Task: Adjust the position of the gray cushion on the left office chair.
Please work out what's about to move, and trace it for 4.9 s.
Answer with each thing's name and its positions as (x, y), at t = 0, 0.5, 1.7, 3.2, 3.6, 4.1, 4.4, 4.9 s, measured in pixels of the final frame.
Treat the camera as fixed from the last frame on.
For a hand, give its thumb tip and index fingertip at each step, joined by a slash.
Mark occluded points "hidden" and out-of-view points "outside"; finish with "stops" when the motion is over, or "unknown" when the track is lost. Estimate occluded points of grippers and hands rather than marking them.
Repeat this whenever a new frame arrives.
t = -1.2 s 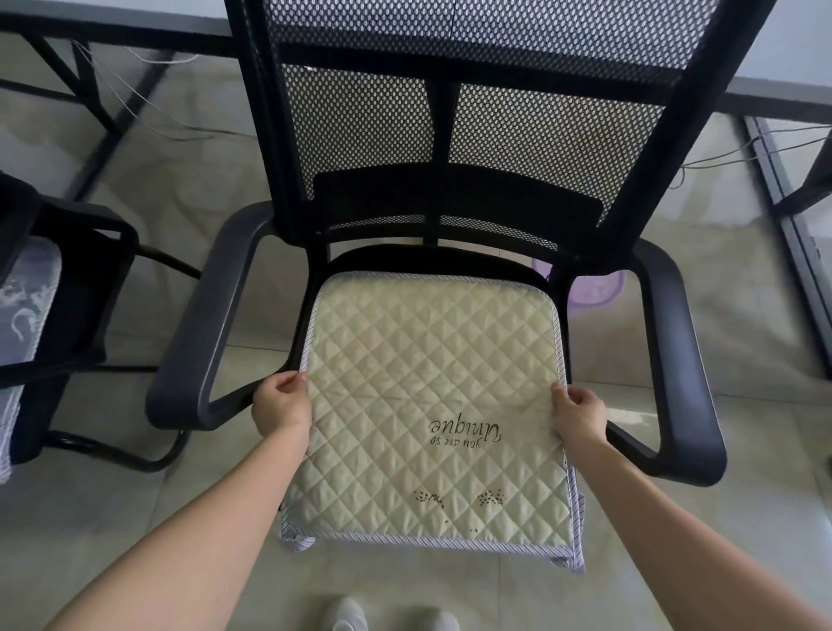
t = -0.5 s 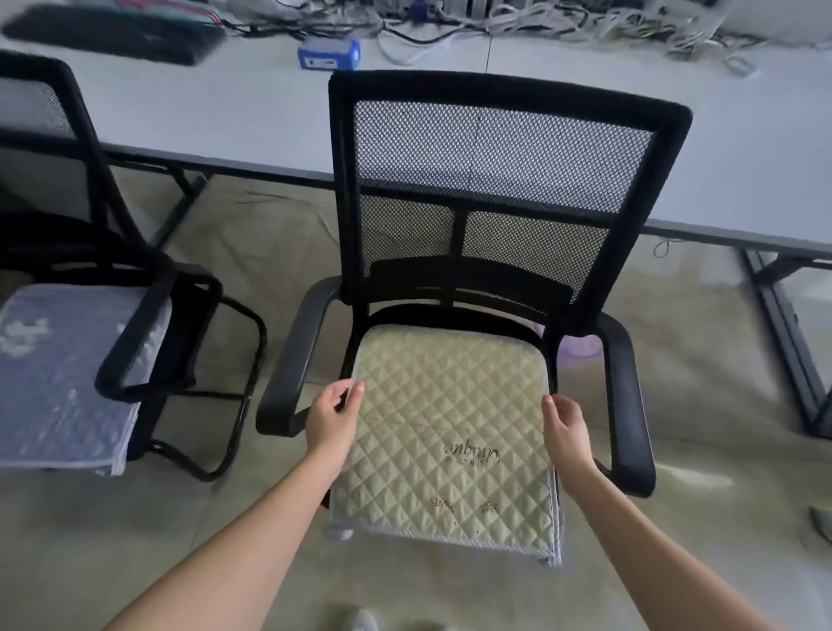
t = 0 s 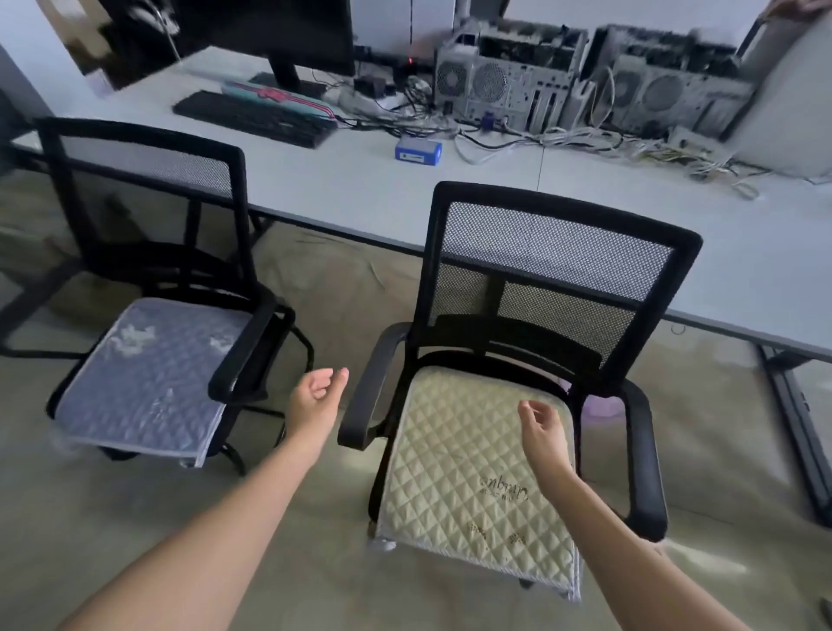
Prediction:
gray-purple quilted cushion: (156, 371) (156, 371) (156, 371) (166, 375) (172, 377) (172, 372) (161, 367) (158, 367)
left hand: (343, 369)/(335, 373) (83, 357)/(92, 366) outside (92, 336)/(96, 348) (99, 353)/(97, 358) (100, 348)/(101, 348) (100, 334)/(98, 330) (146, 309)/(148, 294)
right hand: (524, 399)/(528, 397) (300, 364)/(313, 366) (90, 307)/(117, 315) (197, 352)/(228, 372) (217, 368)/(208, 383) (223, 371)/(211, 381) (213, 348)/(236, 348) (212, 328)/(237, 317)

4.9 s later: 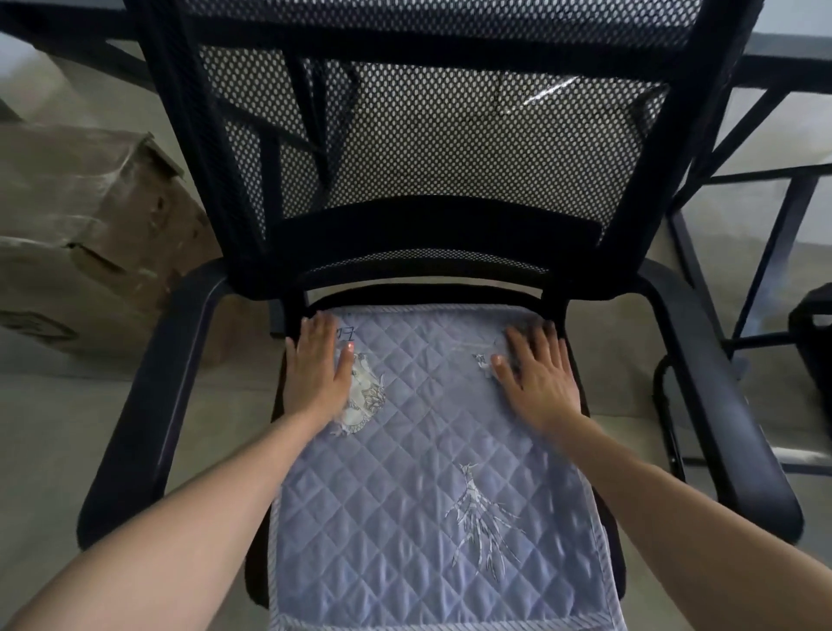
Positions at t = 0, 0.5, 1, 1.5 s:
left hand: (347, 344)/(328, 312) (351, 363)/(317, 331) (354, 489)/(315, 448) (342, 481)/(294, 439)
right hand: (498, 356)/(512, 323) (504, 355)/(522, 319) (518, 481)/(542, 434) (546, 473)/(567, 431)

